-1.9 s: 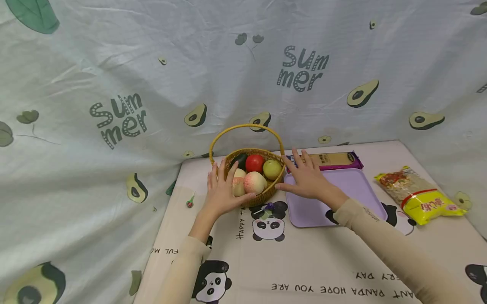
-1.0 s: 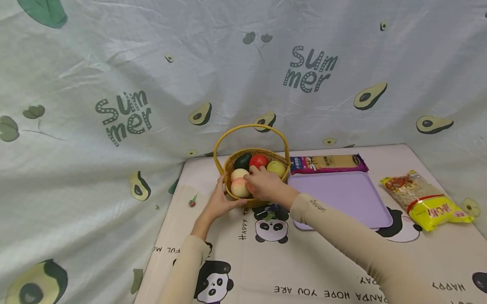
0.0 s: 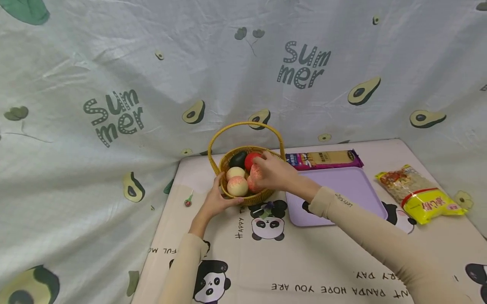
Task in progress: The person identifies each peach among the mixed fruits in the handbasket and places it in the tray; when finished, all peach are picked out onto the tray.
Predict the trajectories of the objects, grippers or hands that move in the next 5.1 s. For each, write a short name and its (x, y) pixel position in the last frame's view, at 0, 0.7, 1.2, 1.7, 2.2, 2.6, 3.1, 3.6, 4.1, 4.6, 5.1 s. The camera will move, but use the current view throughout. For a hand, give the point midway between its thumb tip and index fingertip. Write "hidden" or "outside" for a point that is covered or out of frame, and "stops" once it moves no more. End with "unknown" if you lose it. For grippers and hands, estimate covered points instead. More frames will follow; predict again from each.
pink and yellow peach: (257, 173) (299, 182) (301, 206) (300, 211) (299, 213) stops
pink and yellow peach: (237, 186) (237, 186) (237, 186) (237, 186) (237, 186) (237, 186) (237, 186) (236, 186) (236, 187) (237, 183) (250, 177)
right hand: (252, 174) (293, 181) (295, 202) (294, 208) (292, 209) (292, 204) (259, 175) (230, 184) (230, 190) (231, 185) (244, 178)

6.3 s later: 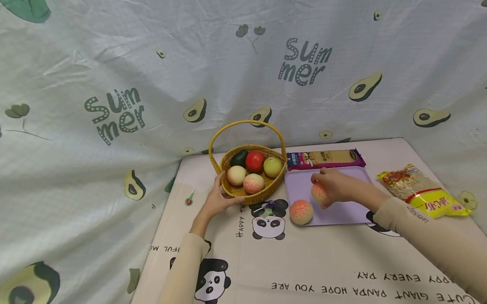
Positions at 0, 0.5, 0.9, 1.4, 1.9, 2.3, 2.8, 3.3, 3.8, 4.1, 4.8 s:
pink and yellow peach: (320, 192) (323, 205) (323, 210) (324, 211) stops
reddish peach: (253, 183) (253, 183) (253, 183) (253, 183) (253, 183) (253, 183) (253, 183) (252, 184) (252, 185) (254, 182) (255, 173)
right hand: (312, 196) (314, 208) (314, 216) (315, 217) (315, 212) (296, 184) (247, 177) (243, 186) (243, 187) (245, 184) (251, 175)

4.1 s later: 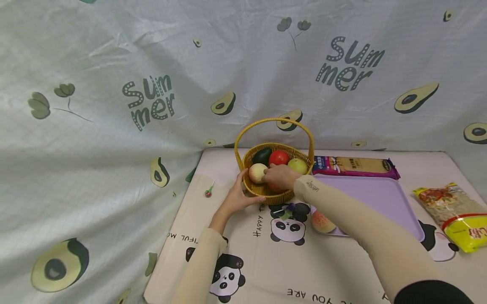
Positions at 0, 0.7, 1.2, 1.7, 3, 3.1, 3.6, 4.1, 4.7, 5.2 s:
reddish peach: (276, 183) (280, 174) (304, 175) (346, 184) (385, 221) (385, 223) (386, 224) stops
right hand: (266, 183) (274, 175) (297, 176) (335, 186) (373, 221) (373, 222) (373, 224) (371, 225) (371, 216) (339, 186)

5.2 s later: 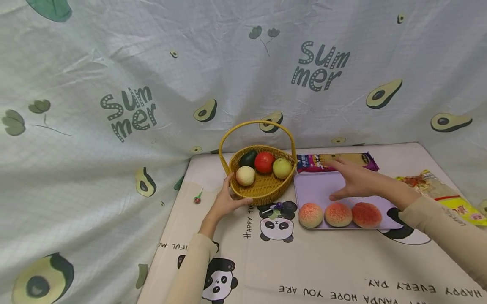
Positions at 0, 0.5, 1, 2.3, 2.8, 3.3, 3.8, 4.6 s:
pale yellow-pink peach: (245, 176) (245, 176) (245, 176) (243, 180) (245, 179) (246, 173) (278, 163) (360, 174)
right hand: (320, 181) (267, 168) (243, 173) (236, 181) (236, 179) (241, 172) (271, 164) (354, 176)

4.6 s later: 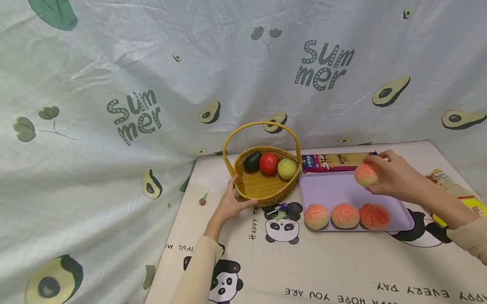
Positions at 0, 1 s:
pale yellow-pink peach: (367, 174) (401, 213)
right hand: (360, 176) (394, 214)

